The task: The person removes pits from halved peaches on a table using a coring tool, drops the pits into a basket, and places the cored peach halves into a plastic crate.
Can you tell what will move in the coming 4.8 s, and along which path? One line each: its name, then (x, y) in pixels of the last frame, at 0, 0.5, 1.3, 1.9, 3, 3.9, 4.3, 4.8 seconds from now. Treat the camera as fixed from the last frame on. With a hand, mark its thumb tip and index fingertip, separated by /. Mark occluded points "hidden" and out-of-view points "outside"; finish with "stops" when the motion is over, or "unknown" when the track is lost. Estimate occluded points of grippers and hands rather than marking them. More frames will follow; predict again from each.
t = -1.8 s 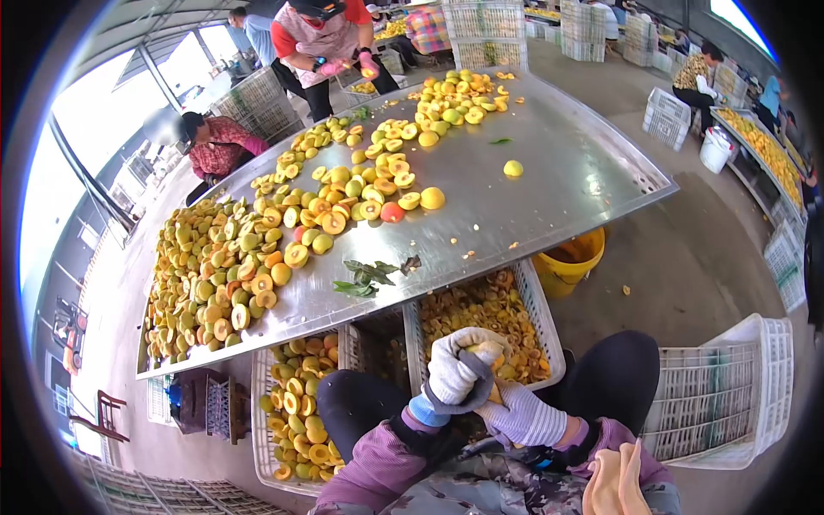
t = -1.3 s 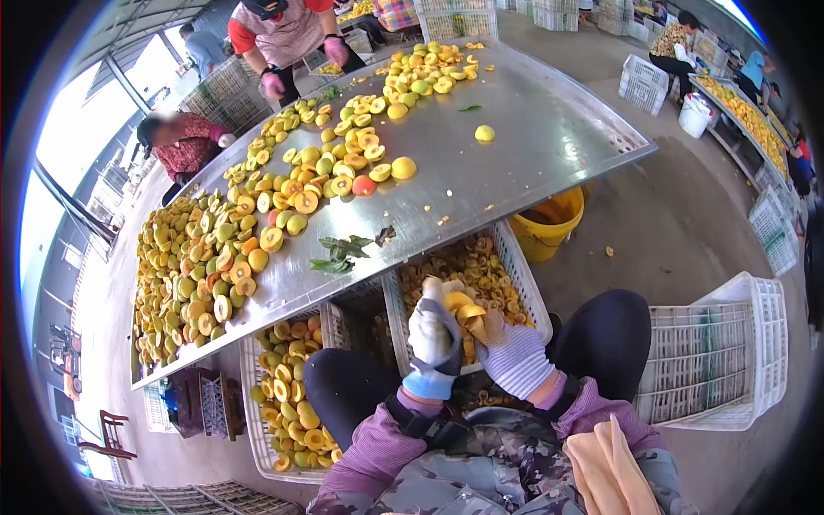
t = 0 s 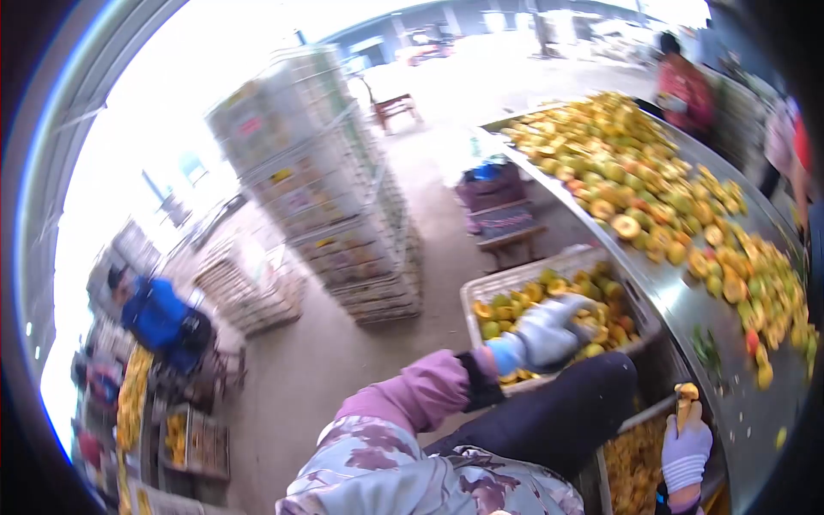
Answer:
wooden-handled coring tool: (685, 402) (696, 419) (710, 447) (719, 491) (716, 480) (705, 466) (704, 472) (693, 456)
left hand: (592, 334)/(591, 308) (652, 428)/(664, 414) (586, 328)/(608, 314) (635, 334)/(636, 310) (603, 303)/(610, 287) (497, 368)/(513, 369) (497, 331)/(511, 311) (516, 306)/(524, 293)
right hand: (672, 422)/(688, 411) (644, 434)/(666, 405) (700, 459)/(718, 449) (707, 496)/(724, 489) (708, 481)/(716, 479) (696, 465)/(710, 459) (693, 474)/(708, 467) (684, 456)/(700, 447)

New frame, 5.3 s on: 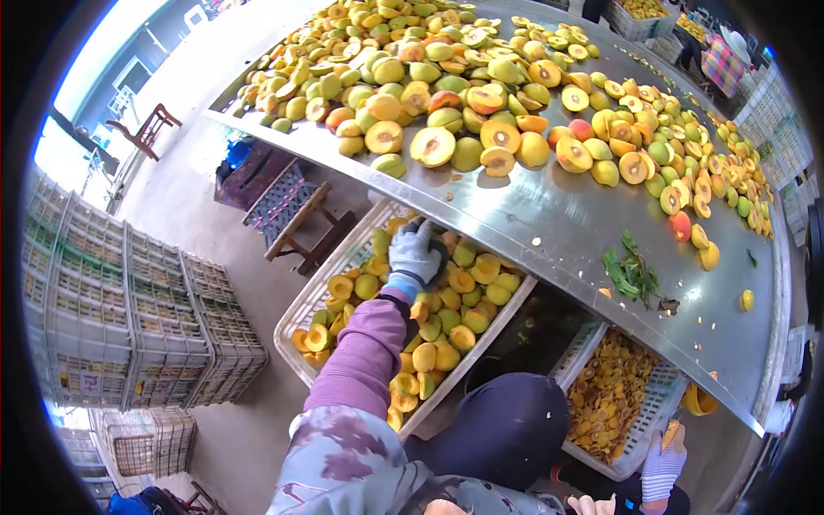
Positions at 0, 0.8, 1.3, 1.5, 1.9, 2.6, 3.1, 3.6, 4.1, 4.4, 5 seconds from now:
wooden-handled coring tool: (671, 433) (662, 415) (668, 419) (664, 425) (669, 438) (650, 433) (649, 453) (690, 452) (698, 460) (704, 464) (659, 472)
left hand: (432, 248)/(430, 221) (514, 283)/(511, 271) (476, 271)/(469, 260) (436, 282)/(432, 251) (431, 338)/(444, 312) (378, 359)/(366, 325) (436, 375)/(437, 356) (515, 294)/(542, 253) (655, 291)/(663, 252) (688, 277)/(688, 245) (678, 449)/(686, 430)
right hand: (660, 434)/(672, 426) (650, 417)/(664, 404) (658, 418)/(668, 410) (654, 424)/(666, 416) (661, 440)/(673, 430) (638, 430)/(653, 416) (640, 452)/(652, 445) (679, 453)/(691, 454) (693, 461)/(701, 461) (697, 464)/(707, 463) (647, 482)/(662, 472)

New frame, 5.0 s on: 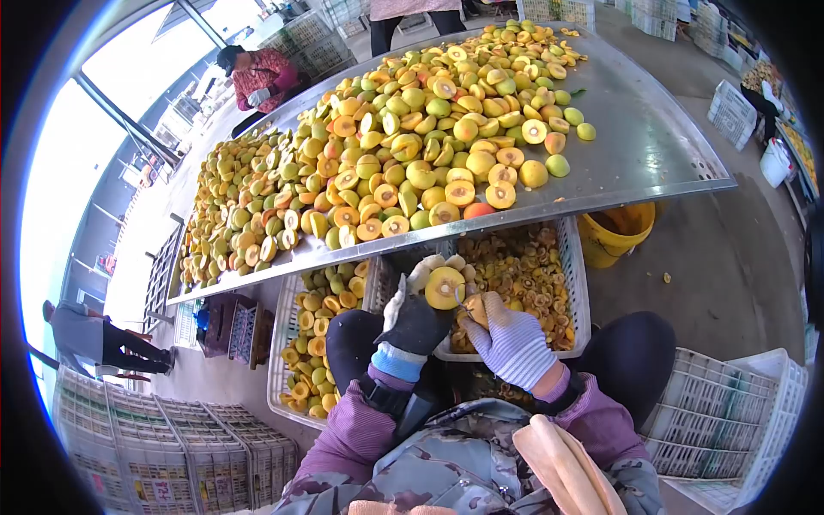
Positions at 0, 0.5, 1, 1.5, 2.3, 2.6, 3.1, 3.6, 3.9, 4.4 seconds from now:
wooden-handled coring tool: (475, 309) (465, 312) (460, 324) (468, 329) (481, 338) (519, 335) (501, 318) (492, 298) (480, 309) (473, 324)
yellow peach half: (444, 287) (445, 300) (445, 300) (449, 289) (476, 300) hidden hidden hidden hidden hidden
yellow peach half: (444, 214) (444, 214) (444, 214) (444, 214) (444, 214) (444, 214) (448, 214) (442, 264) (464, 290) (465, 302)
left hand: (418, 278)/(444, 262) (411, 280)/(434, 277) (412, 285)/(449, 281) (447, 283)/(457, 295) (444, 264)/(479, 299) (344, 264)/(354, 270) (437, 207)/(433, 194) (420, 230)/(452, 235) (435, 256)/(478, 268) (436, 264)/(479, 282)
right hand: (468, 324)/(487, 307) (460, 328)/(479, 312) (451, 347)/(456, 333) (446, 351)/(445, 318) (467, 352)/(476, 368) (515, 337)/(527, 326) (503, 330)/(517, 319) (483, 312)/(503, 298) (475, 323)/(492, 308) (460, 336)/(469, 321)

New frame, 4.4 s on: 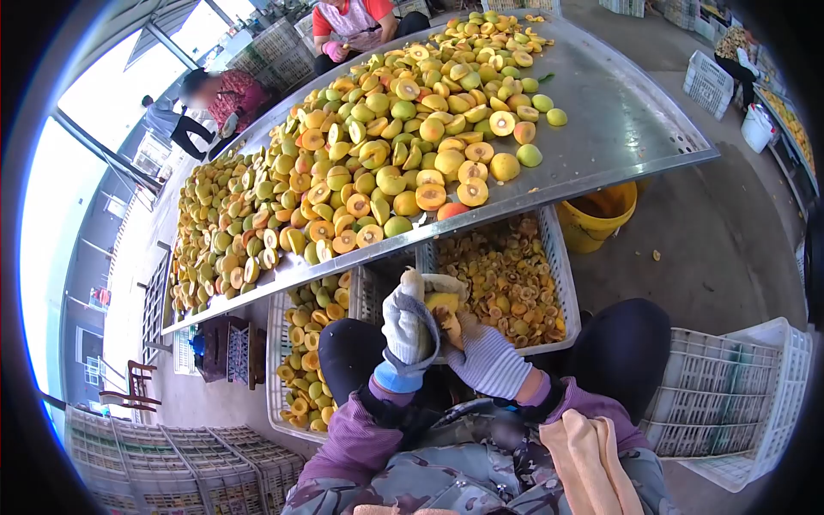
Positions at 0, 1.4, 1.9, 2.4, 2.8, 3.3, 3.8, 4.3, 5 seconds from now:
wooden-handled coring tool: (452, 328) (518, 215) (501, 186) (510, 197) (524, 200) (656, 167) (723, 180) (605, 194) (551, 239)
left hand: (402, 275)/(451, 287) (479, 243)/(491, 261) (499, 278)/(508, 279) (494, 272)/(506, 272) (502, 276)/(499, 288) (508, 289)/(511, 302) (507, 285)/(509, 296) (498, 279)/(503, 294) (281, 316)/(273, 300)
right hand: (440, 342)/(448, 326) (502, 226)/(508, 225) (494, 203)/(501, 170) (510, 210)/(520, 178) (523, 223)/(530, 210) (637, 171)/(650, 165) (711, 186)/(703, 195) (589, 208)/(587, 215) (532, 257)/(538, 253)

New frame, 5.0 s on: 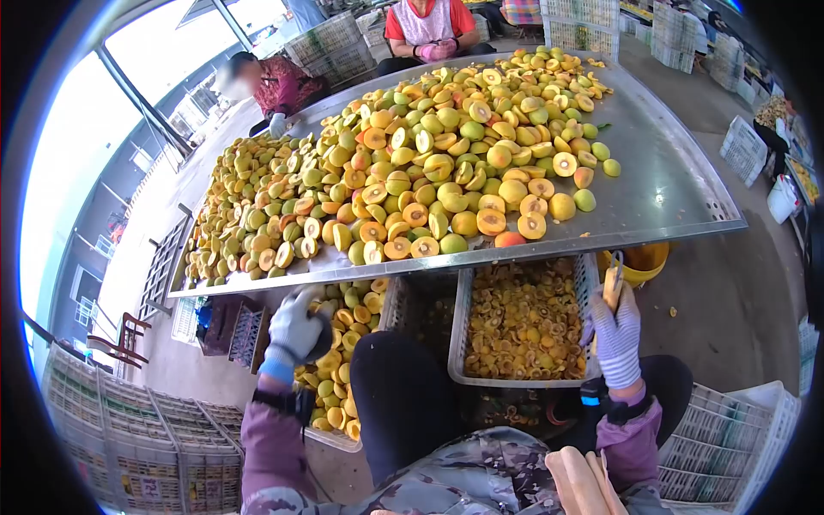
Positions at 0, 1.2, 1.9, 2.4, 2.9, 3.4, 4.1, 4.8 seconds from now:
wooden-handled coring tool: (613, 285) (524, 335) (517, 338) (513, 342) (516, 340) (513, 370) (529, 362) (548, 365)
yellow peach half: hidden (502, 312) (517, 320) (518, 324) (517, 325) hidden hidden hidden
left hand: (324, 311)/(318, 292) (487, 296)/(505, 286) (499, 287)/(529, 301) (501, 287)/(527, 305) (498, 292)/(526, 306) (537, 337)/(537, 340) (374, 307)/(369, 303) (430, 245)/(421, 231)
right hand: (595, 298)/(599, 295) (522, 347)/(537, 331) (517, 353)/(527, 337) (515, 360)/(526, 336) (518, 355)/(527, 341) (494, 387)/(488, 370) (519, 378)/(525, 367) (550, 382)/(558, 359)

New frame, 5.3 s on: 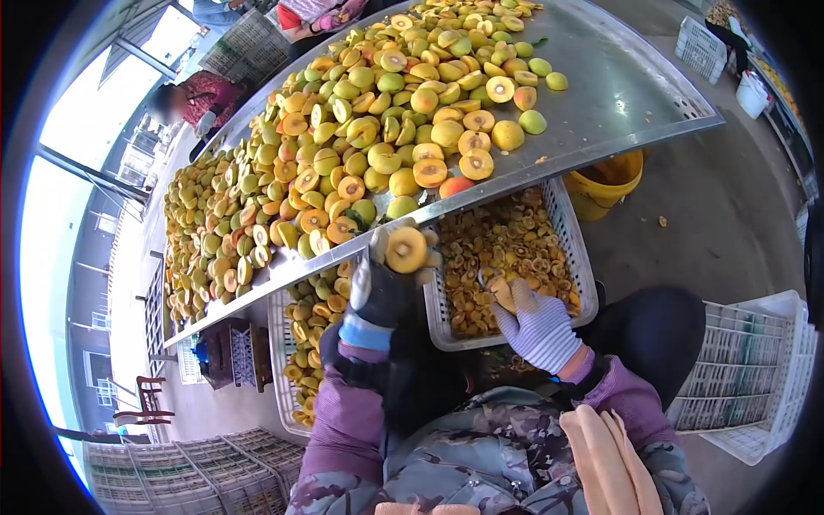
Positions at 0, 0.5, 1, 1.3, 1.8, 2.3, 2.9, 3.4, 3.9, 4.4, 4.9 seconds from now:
wooden-handled coring tool: (502, 292) (487, 302) (478, 316) (479, 315) (498, 303) (500, 298) (480, 310) (476, 320) (479, 337) (494, 338) (516, 324)
yellow peach half: (406, 248) (469, 285) (468, 298) (465, 296) (478, 292) (463, 293) (473, 295) (469, 304) hidden hidden hidden
left hand: (383, 233)/(413, 230) (438, 265)/(473, 253) (436, 271)/(477, 273) (434, 266)/(474, 278) (474, 292)/(476, 251) (431, 265)/(463, 261) (448, 274)/(467, 276) (452, 270)/(483, 276) (474, 282)/(486, 298) (506, 283)/(506, 300) (326, 273)/(338, 280)
right hand: (498, 310)/(513, 296) (490, 319)/(501, 299) (474, 335)/(486, 311) (484, 332)/(494, 307) (484, 323)/(491, 292) (495, 313)/(509, 289) (478, 334)/(490, 304) (475, 338)/(485, 311) (469, 361)/(461, 336) (476, 361)/(483, 366) (492, 310)/(493, 319)

